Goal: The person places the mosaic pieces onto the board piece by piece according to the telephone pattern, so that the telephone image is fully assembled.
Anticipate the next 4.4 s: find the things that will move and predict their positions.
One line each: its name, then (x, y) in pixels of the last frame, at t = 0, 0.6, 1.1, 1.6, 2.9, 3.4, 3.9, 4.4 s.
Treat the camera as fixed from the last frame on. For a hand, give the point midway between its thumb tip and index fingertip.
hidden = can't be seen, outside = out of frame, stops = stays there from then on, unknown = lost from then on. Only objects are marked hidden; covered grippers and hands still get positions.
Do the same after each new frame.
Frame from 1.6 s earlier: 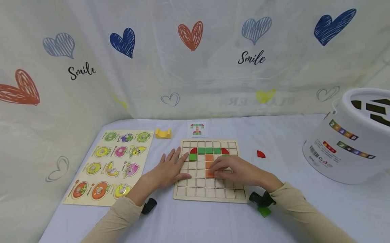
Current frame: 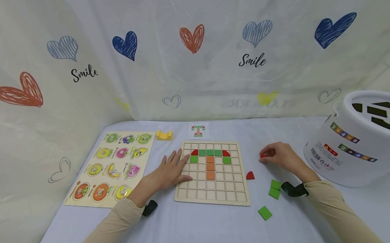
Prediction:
red quarter-circle tile: (263, 156) (262, 157) (238, 160) (222, 170) (218, 177) stops
right hand: (266, 160) (265, 161) (243, 162) (227, 171) (224, 177) (241, 174) (254, 179) (256, 181)

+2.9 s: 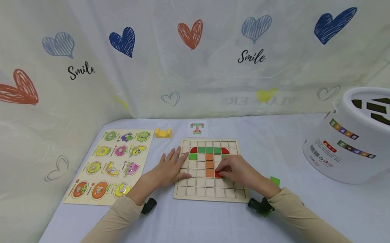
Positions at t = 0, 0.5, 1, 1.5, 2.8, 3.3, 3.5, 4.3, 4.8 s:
red quarter-circle tile: (249, 174) (249, 174) (249, 173) (251, 173) (205, 168) (200, 172) stops
right hand: (223, 175) (240, 171) (253, 176) (255, 178) (212, 170) (204, 173) stops

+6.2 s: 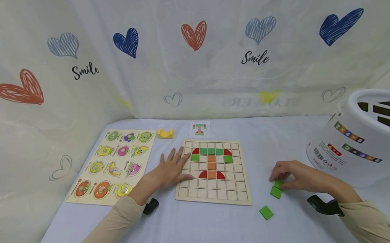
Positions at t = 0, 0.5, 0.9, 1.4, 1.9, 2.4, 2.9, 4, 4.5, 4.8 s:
green square tile: (278, 184) (279, 183) (276, 182) (243, 171) (207, 182) (202, 181) stops
right hand: (280, 188) (281, 186) (279, 184) (249, 172) (213, 182) (205, 181) (205, 183) (235, 188) (278, 198) (279, 197)

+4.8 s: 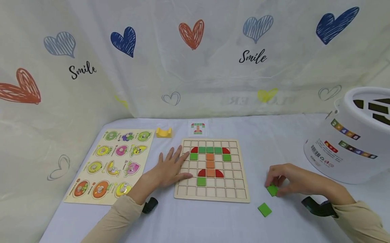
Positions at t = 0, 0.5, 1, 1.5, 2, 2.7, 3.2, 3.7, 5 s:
green square tile: (272, 190) (273, 191) (246, 176) (207, 178) (210, 182) stops
right hand: (277, 194) (275, 194) (251, 179) (213, 178) (214, 182) (215, 182) (216, 184) (235, 191) (258, 213)

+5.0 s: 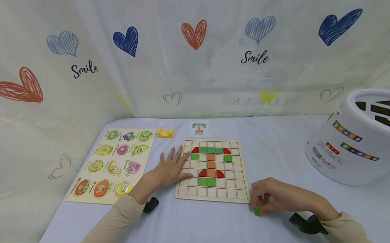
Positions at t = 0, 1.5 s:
green square tile: (258, 210) (221, 183)
right hand: (260, 214) (225, 183)

